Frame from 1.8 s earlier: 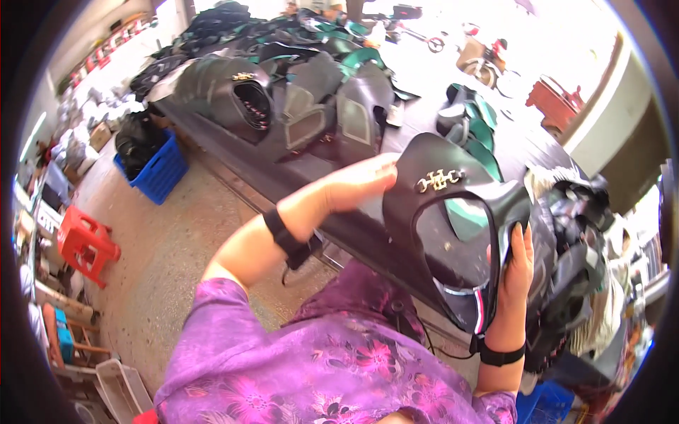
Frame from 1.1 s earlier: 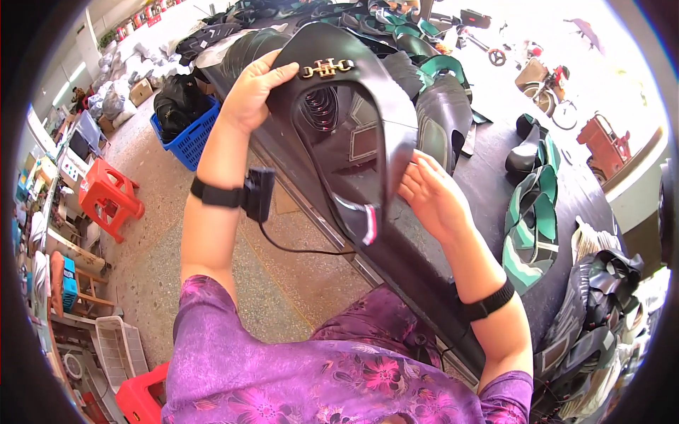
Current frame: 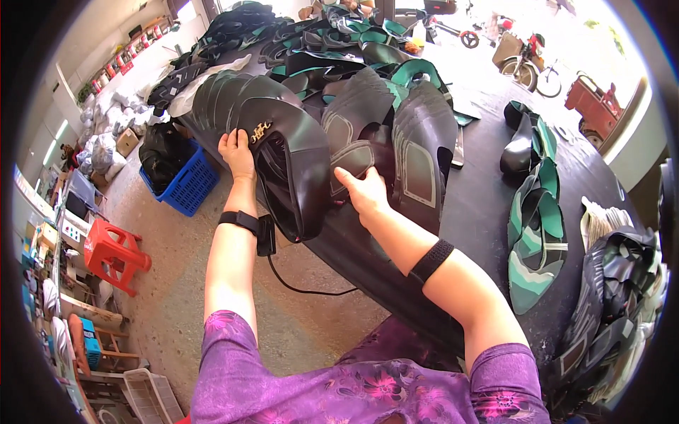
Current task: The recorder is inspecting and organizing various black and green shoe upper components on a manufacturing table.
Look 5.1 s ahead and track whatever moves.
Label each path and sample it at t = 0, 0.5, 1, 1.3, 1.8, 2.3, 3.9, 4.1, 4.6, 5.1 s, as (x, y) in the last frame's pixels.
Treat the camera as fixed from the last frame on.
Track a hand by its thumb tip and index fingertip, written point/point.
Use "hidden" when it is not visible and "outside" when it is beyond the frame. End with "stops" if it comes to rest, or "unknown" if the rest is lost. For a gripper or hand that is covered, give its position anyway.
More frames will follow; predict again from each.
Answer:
black shoe upper with gold buckle: (286, 154) (284, 151) (302, 143) (278, 161) (303, 149) (285, 122) (279, 125) stops
stack of black shoe uppers with grey patches: (358, 129) (370, 129) (389, 135) (376, 134) (391, 145) (387, 137) (409, 116) (421, 112) (422, 122) (455, 81)
left hand: (245, 126)/(240, 126) (243, 127)/(242, 124) (241, 132)/(244, 128) (201, 158)/(206, 143) (241, 123)/(247, 115) (242, 103)/(239, 105) (393, 146)/(391, 106) (393, 141)/(395, 117) (381, 150)/(380, 135) (369, 163)/(370, 148)
right hand: (339, 170)/(355, 166) (333, 169)/(357, 159) (377, 145)/(384, 147) (388, 144)/(394, 145) (417, 141)/(417, 138) (418, 145)/(417, 141) (460, 117)/(444, 116) (467, 113)/(450, 112) (468, 106)/(463, 112) (513, 76)/(497, 62)

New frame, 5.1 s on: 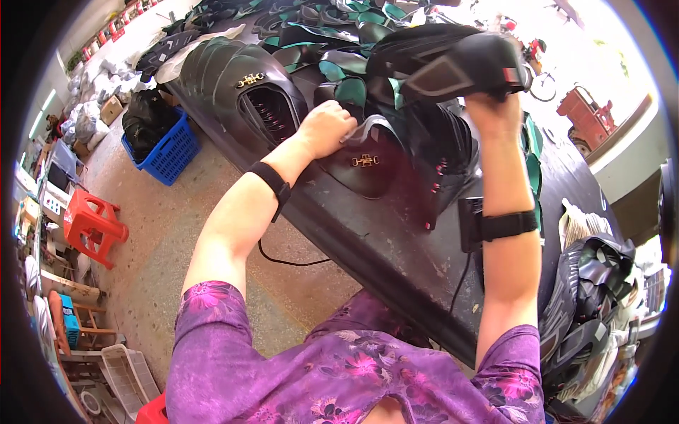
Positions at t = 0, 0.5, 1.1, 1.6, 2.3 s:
stack of black shoe uppers with grey patches: (446, 64) (507, 132) (556, 218) (571, 253) (577, 273)
bunch of green-lined black uppers with buckle: (361, 151) (361, 151) (361, 151) (369, 135) (395, 64)
left hand: (348, 138)/(350, 123) (352, 162)/(364, 112) (375, 109)/(394, 99) (368, 94)/(367, 94) outside
right hand: (504, 67)/(491, 53) (534, 141)/(527, 118) (575, 243)/(591, 215) (584, 256)/(608, 225) (591, 292)/(615, 277)

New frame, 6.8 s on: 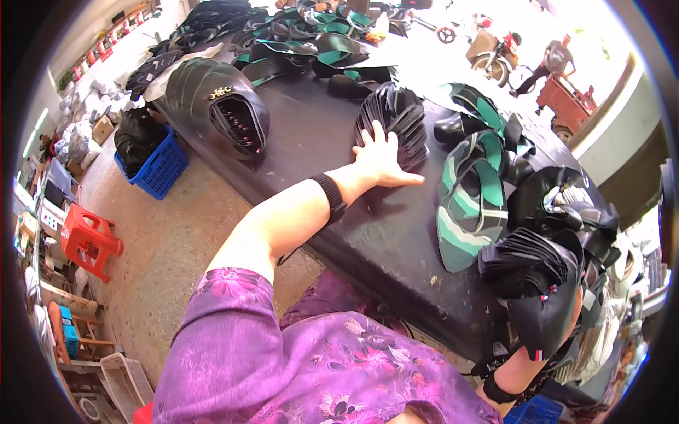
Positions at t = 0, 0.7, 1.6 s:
stack of black shoe uppers with grey patches: (533, 276) (536, 278) (377, 124)
stack of black shoe uppers with grey patches: (390, 132) (359, 93) (313, 121)
left hand: (418, 182)/(388, 131) (329, 99)/(343, 96) (289, 146)/(286, 142)
right hand: (560, 306)/(572, 285) (558, 278)/(576, 255) (355, 164)/(371, 145)

